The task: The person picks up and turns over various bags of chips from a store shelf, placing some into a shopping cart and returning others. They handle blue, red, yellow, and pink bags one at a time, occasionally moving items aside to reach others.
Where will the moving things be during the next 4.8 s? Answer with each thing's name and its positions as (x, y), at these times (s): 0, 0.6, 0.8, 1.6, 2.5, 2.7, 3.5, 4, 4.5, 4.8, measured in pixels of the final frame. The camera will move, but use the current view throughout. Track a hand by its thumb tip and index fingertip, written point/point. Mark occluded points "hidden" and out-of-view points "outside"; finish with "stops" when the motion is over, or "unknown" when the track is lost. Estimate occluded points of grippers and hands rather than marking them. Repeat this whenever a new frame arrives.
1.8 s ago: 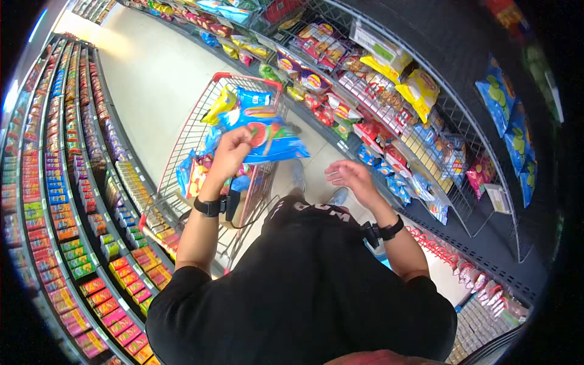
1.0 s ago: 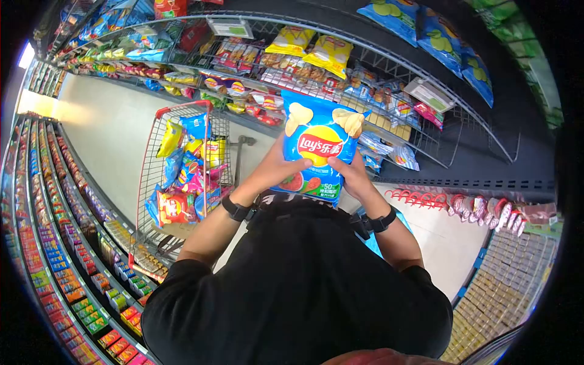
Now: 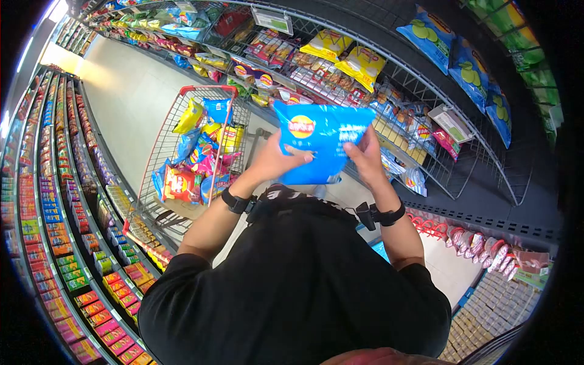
blue Lay's chip bag: (319, 141) (326, 141) (336, 139) (329, 120) (272, 70) (261, 56) (254, 27) (245, 27) stops
left hand: (311, 158)/(306, 131) (318, 132)/(311, 120) (330, 148)/(321, 127) (320, 144)/(309, 115) (244, 73)/(251, 72) (229, 53)/(237, 54) (196, 60)/(200, 57) (199, 121)/(199, 122) (200, 103)/(197, 105) (202, 105)/(200, 109)
right hand: (345, 141)/(349, 121) (341, 147)/(338, 138) (351, 142)/(343, 138) (323, 141)/(339, 117) (260, 74)/(266, 70) (249, 55)/(256, 56) (243, 23)/(247, 25) (235, 46)/(243, 43) (266, 65)/(267, 65) (286, 76)/(286, 76)

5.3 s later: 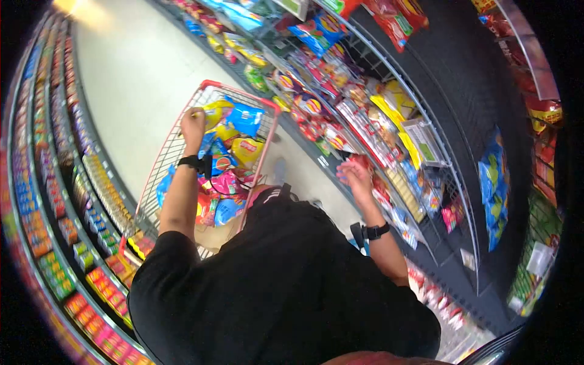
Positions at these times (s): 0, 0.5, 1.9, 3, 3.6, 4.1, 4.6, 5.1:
yellow Lay's chip bag: (214, 113) (355, 205) (394, 257) (406, 217) (391, 204) (406, 198) (396, 174) (390, 149)
left hand: (200, 112)/(200, 111) (330, 216)/(344, 214) (402, 267)/(402, 254) (403, 244)/(410, 225) (406, 213)/(405, 202) (409, 196)/(413, 181) (402, 181)/(404, 178) (401, 150)/(396, 154)
right hand: (345, 169)/(342, 165) (376, 206)/(347, 203) (405, 273)/(408, 258) (397, 257)/(418, 243) (409, 231)/(406, 217) (417, 220)/(420, 213) (404, 207)/(417, 197) (406, 179)/(415, 173)

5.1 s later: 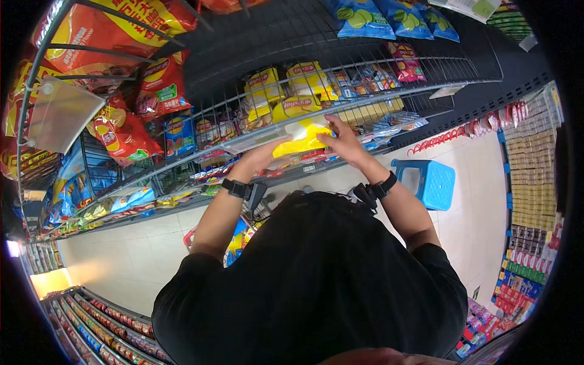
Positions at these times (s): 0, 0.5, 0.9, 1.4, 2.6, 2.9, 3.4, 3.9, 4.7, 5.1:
yellow Lay's chip bag: (299, 125) (284, 86) stops
pink Lay's chip bag: (267, 267) (267, 267) (267, 267) (267, 267) (267, 267) (269, 270) (266, 283) (271, 332) (286, 286) (290, 279)
left hand: (286, 133)/(294, 134) (282, 132)/(284, 125) (287, 155)/(288, 146) (341, 207)/(341, 199) (280, 275)/(278, 273) (282, 261)/(277, 259) (262, 288)/(257, 283) (292, 335)/(293, 326) (323, 285)/(317, 278) (327, 281)/(321, 274)
right hand: (320, 136)/(324, 118) (322, 119)/(321, 106) (440, 253)/(427, 255) (532, 218)/(536, 222) (335, 277)/(329, 275) (327, 288)/(323, 285) (310, 299)/(306, 297) (270, 300)/(275, 295) (291, 286)/(282, 270) (292, 277)/(286, 260)

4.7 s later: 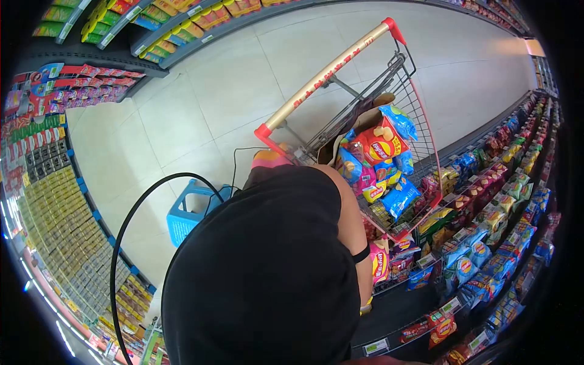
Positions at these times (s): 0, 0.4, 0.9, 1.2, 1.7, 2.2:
pink Lay's chip bag: (378, 261) (373, 268) (371, 272) (370, 293) (338, 300) (303, 311)
left hand: (353, 299)/(355, 293) (349, 299)/(351, 293) (337, 303)/(338, 299) (382, 277)/(393, 271) (349, 309)/(354, 302) (314, 319)/(329, 319)
right hand: (375, 271)/(377, 266) (372, 278)/(371, 272) (366, 288)/(361, 280) (368, 305)/(367, 295) (332, 309)/(335, 305) (296, 328)/(300, 324)

